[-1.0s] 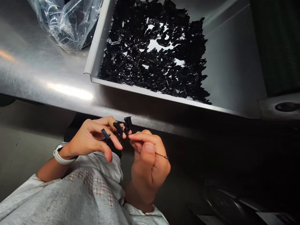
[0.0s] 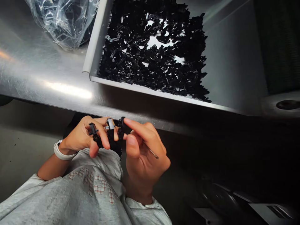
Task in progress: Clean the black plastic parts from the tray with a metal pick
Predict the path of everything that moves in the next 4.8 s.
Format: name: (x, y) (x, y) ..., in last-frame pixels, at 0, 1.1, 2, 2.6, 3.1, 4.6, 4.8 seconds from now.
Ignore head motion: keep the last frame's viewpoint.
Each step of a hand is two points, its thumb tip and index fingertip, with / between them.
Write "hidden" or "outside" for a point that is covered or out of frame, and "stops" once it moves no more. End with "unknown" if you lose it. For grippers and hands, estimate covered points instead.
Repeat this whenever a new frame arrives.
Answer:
thin metal pick: (152, 153) (142, 137) (134, 138) hidden hidden hidden hidden
bunch of black plastic parts: (109, 129) (116, 125) (111, 118) outside hidden hidden hidden
left hand: (95, 160)/(104, 150) (114, 131)/(117, 133) (109, 140)/(113, 134) outside unknown
right hand: (124, 134)/(120, 121) (120, 133)/(122, 136) (117, 130)/(117, 137) (108, 128)/(104, 134) (104, 133)/(102, 138) (97, 139)/(93, 141) (97, 139)/(94, 141)

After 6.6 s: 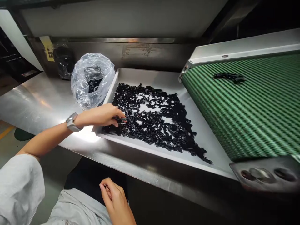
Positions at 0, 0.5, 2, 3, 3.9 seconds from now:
thin metal pick: hidden hidden hidden (119, 179) (113, 176)
bunch of black plastic parts: (117, 120) (114, 133) (59, 181) (98, 174) (93, 171)
left hand: (117, 124)/(124, 121) (118, 145)/(122, 132) (58, 178)/(63, 176) (98, 188)/(94, 177) (81, 169)/(85, 182)
right hand: (100, 184)/(99, 193) (114, 150)/(123, 137) (61, 187)/(61, 182) (101, 178)/(106, 176) (98, 175)/(101, 177)

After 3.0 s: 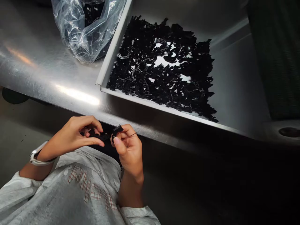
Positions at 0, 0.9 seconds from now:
thin metal pick: (129, 136) (121, 134)
bunch of black plastic parts: (105, 133) (99, 129)
left hand: (106, 144)/(100, 135) (87, 128)/(91, 139)
right hand: (110, 136)/(114, 134) (105, 133)/(108, 134)

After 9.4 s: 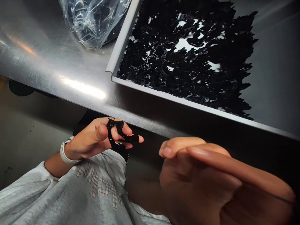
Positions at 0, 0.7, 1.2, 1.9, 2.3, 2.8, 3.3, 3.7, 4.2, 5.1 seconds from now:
thin metal pick: hidden (163, 123) (160, 127) (162, 126) (160, 126) (152, 131) (152, 131) (151, 131) (158, 130) (155, 126)
bunch of black plastic parts: (121, 134) (132, 136) (130, 145) (132, 147) (133, 145) (132, 146) (131, 147) (131, 146) (129, 143) (131, 140)
left hand: (105, 122)/(117, 144) (125, 137)/(127, 156) (122, 136)/(123, 157) (122, 138)/(122, 158) (129, 141)/(125, 156) (132, 148)/(125, 154) (130, 146)/(123, 154) (127, 145)/(122, 155) (121, 131)/(125, 152) (124, 136)/(121, 150)

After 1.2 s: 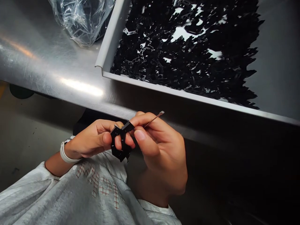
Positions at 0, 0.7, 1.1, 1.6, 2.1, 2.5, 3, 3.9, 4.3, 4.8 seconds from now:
thin metal pick: (151, 121) (153, 120) (152, 119) (144, 125) (144, 126) (142, 125) (150, 124) (148, 120) (148, 126) (146, 124)
bunch of black plastic parts: (121, 141) (123, 143) (124, 141) (124, 143) (124, 143) (123, 143) (121, 140) (123, 136) (118, 120) (115, 119)
left hand: (110, 132)/(116, 154) (111, 134)/(115, 155) (118, 136)/(118, 153) (122, 144)/(119, 151) (120, 142)/(118, 151) (117, 141)/(117, 152) (110, 127)/(118, 149) (113, 132)/(114, 147) (112, 115)/(115, 132) (108, 114)/(117, 129)
right hand: (126, 124)/(128, 129) (123, 131)/(134, 135) (128, 128)/(133, 126) (117, 139)/(122, 135) (116, 140)/(123, 135) (118, 134)/(122, 138) (124, 125)/(129, 128) (132, 122)/(128, 126) (119, 130)/(125, 123) (122, 122)/(123, 129)

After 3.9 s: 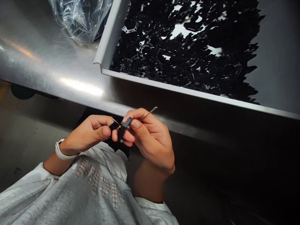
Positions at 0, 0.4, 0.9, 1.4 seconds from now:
thin metal pick: (147, 115) (147, 121) (145, 119) (138, 118)
bunch of black plastic parts: (122, 131) (117, 116) (114, 115) (114, 115)
left hand: (112, 127)/(113, 143) (110, 109)/(114, 128) (107, 108)/(116, 126) (112, 115)/(116, 123)
right hand: (131, 117)/(127, 122) (118, 126)/(124, 119) (121, 118)/(123, 125) (117, 117)/(119, 124)

